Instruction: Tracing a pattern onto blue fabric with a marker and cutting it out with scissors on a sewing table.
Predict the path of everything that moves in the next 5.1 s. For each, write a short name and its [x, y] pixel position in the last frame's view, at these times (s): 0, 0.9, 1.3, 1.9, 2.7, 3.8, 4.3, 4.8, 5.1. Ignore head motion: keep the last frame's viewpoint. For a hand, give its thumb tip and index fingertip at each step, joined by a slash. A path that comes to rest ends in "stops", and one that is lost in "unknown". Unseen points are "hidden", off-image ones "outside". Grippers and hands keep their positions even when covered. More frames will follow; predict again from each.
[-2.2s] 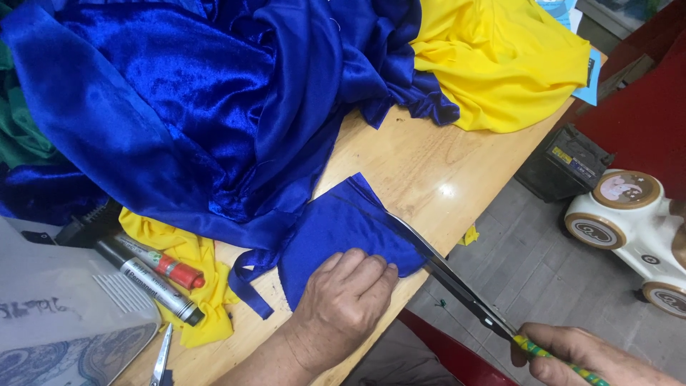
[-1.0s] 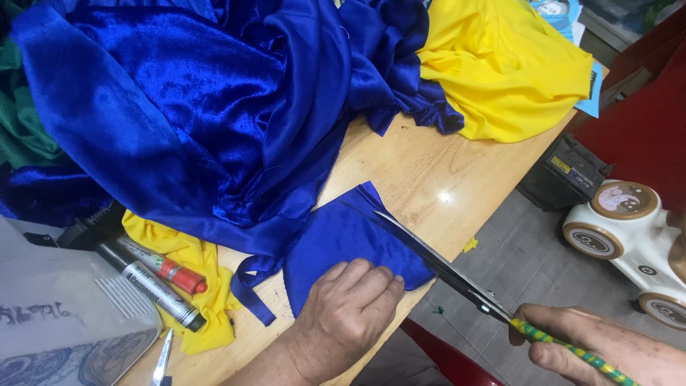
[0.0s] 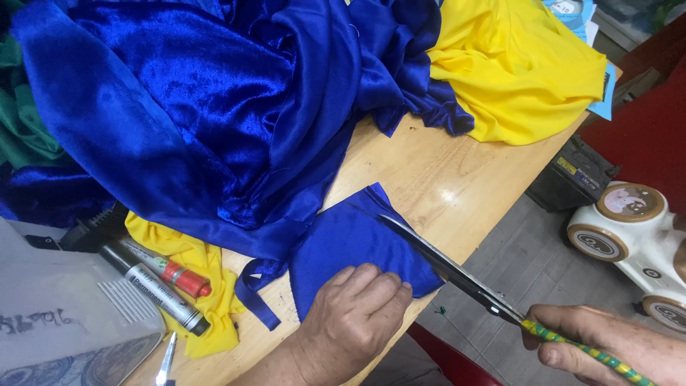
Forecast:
large scissors with green-yellow handles: [504, 309] [488, 293] [483, 278] [498, 280] [554, 223] [462, 142] stops
cut blue fabric piece: [356, 249] [360, 253] [360, 255] [359, 257] [372, 298] [372, 298] [342, 332] [333, 340] [342, 322]
thin blue fabric offcut: hidden hidden hidden [427, 242] [414, 202] hidden [195, 243] stops
bent blue fabric strip: [249, 292] [249, 292] [249, 292] [249, 292] [249, 292] [249, 292] [249, 292] [245, 317] [277, 257]
left hand: [403, 283]/[403, 293] [408, 285]/[404, 298] [408, 287]/[407, 296] [424, 303]/[402, 311] [382, 192]/[387, 193] [271, 293]/[270, 280] outside outside outside
right hand: [536, 347]/[528, 344] [512, 332]/[525, 337] [506, 318]/[528, 317] [526, 303]/[528, 324] [546, 261]/[558, 226] [406, 241]/[377, 219] [386, 335]/[356, 313] [277, 362]/[269, 337] [231, 319]/[230, 308]

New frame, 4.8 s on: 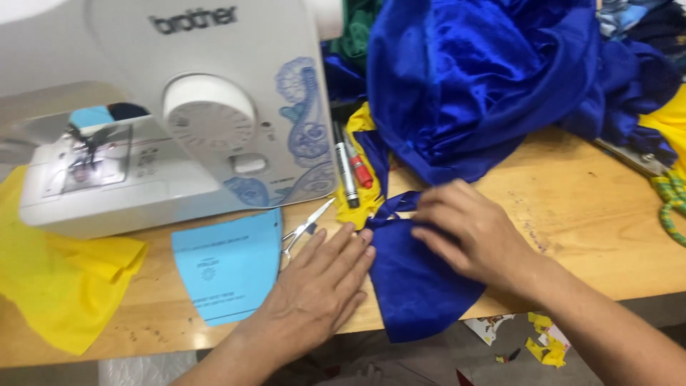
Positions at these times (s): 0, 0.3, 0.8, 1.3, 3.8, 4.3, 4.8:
cut blue fabric piece: [420, 281] [422, 280] [388, 267] stops
bent blue fabric strip: [394, 206] [423, 193] [456, 178] [450, 189] stops
fish-shaped blue paper template: hidden hidden hidden hidden outside outside [138, 353]
flat yellow fabric piece: [62, 277] [62, 277] [62, 277] [27, 258] [57, 279] stops
left hand: [365, 288]/[374, 250] [371, 339]/[380, 284] [238, 327]/[244, 308] [62, 296]/[45, 267] outside outside outside
right hand: [411, 235]/[412, 220] [374, 209]/[377, 202] [452, 174]/[448, 160] [380, 289]/[375, 260] [413, 261]/[413, 235] [326, 284]/[327, 260] outside/[146, 324]

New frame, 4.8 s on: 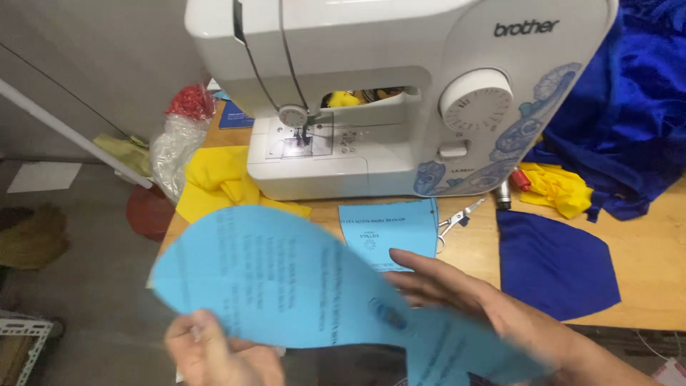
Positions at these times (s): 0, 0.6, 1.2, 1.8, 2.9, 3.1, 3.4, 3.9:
fish-shaped blue paper template: [327, 295] [551, 247] [537, 253] [520, 258] [517, 262] [518, 260] [533, 268] [626, 286]
small tapered blue paper template: [389, 233] [396, 235] [458, 240] [532, 247] [546, 246] [547, 247] [554, 258] [546, 276]
left hand: [190, 346]/[187, 344] [416, 320]/[409, 253] unknown
right hand: [464, 366]/[403, 255] [652, 256]/[611, 247] [634, 271]/[598, 256] [615, 284]/[585, 270] [612, 288]/[583, 271] [611, 289]/[577, 270] [599, 294]/[590, 288] [598, 301]/[590, 289]

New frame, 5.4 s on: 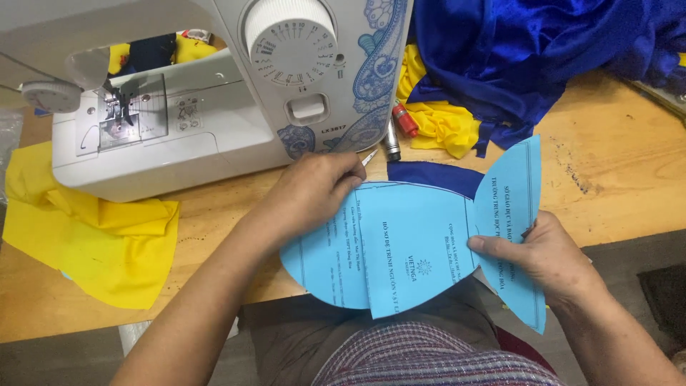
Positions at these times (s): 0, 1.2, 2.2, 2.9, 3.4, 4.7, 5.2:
fish-shaped blue paper template: [477, 236] [471, 236] [405, 238] [421, 237] [434, 235] stops
small tapered blue paper template: [414, 247] [415, 242] [409, 233] [416, 240] stops
left hand: [365, 187]/[370, 182] [403, 314]/[409, 243] [403, 317]/[407, 243] [399, 319]/[411, 242] [405, 311]/[417, 240] [385, 290]/[429, 263] [385, 293]/[427, 262]
right hand: [474, 243]/[470, 225] [470, 242]/[467, 225] [411, 269]/[395, 229] [481, 231]/[493, 231] [492, 257]/[478, 231] [494, 269]/[479, 237] [482, 262]/[472, 230]

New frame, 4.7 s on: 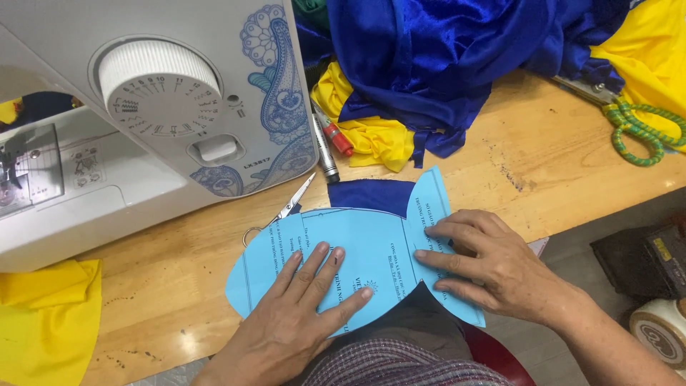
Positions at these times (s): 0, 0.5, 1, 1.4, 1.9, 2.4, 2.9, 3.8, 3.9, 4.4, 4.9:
fish-shaped blue paper template: [358, 268] [358, 268] [358, 268] [358, 268] [358, 268] [358, 268] [358, 268] [358, 268] [358, 268] [358, 268] [340, 261]
small tapered blue paper template: [359, 266] [359, 266] [359, 266] [359, 262] [359, 249] [359, 249] [357, 254] [358, 264] [358, 264] [358, 264] [361, 257]
left hand: [334, 322]/[370, 291] [334, 325]/[369, 290] [345, 333]/[363, 285] [347, 326]/[357, 279] [333, 308]/[342, 269] [333, 308]/[342, 269] [340, 315]/[345, 274] [358, 341]/[351, 276] [360, 345]/[350, 276] [336, 318]/[359, 292] [337, 313]/[339, 297]
right hand: [435, 287]/[417, 256] [424, 280]/[410, 249] [425, 277]/[409, 248] [436, 272]/[417, 246] [449, 258]/[431, 247] [450, 259]/[431, 247] [450, 259]/[431, 247] [431, 283]/[412, 239] [424, 285]/[410, 241] [412, 291]/[405, 235] [406, 296]/[404, 236]

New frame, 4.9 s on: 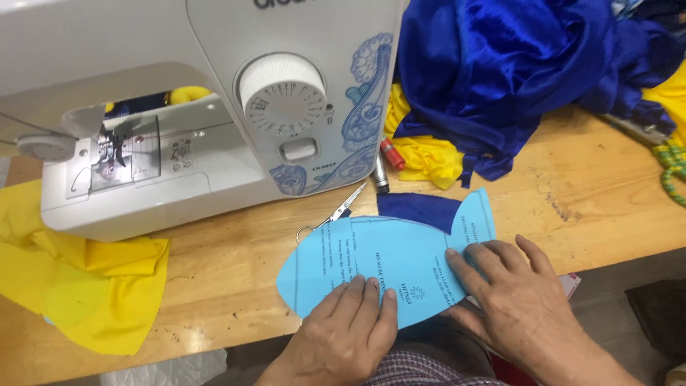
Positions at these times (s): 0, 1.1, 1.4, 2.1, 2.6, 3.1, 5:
cut blue fabric piece: [418, 209] [418, 209] [418, 209] [433, 256] [423, 255] [429, 252] [316, 280]
fish-shaped blue paper template: [391, 268] [525, 233] [598, 182] [602, 185] [602, 185] [602, 185] [516, 171]
small tapered blue paper template: [405, 268] [539, 241] [612, 183] [598, 185] [598, 185] [598, 185] hidden
left hand: [388, 315]/[392, 300] [471, 302]/[470, 290] [436, 282]/[431, 259] [397, 219]/[390, 216] [366, 244]/[362, 245] [370, 321]/[366, 321] [296, 261]/[286, 237]
right hand: [447, 312]/[450, 253] [592, 237]/[570, 219] [659, 199]/[632, 173] [481, 248]/[479, 235] [436, 246]/[441, 239] [404, 319]/[416, 309] [521, 215]/[515, 197]

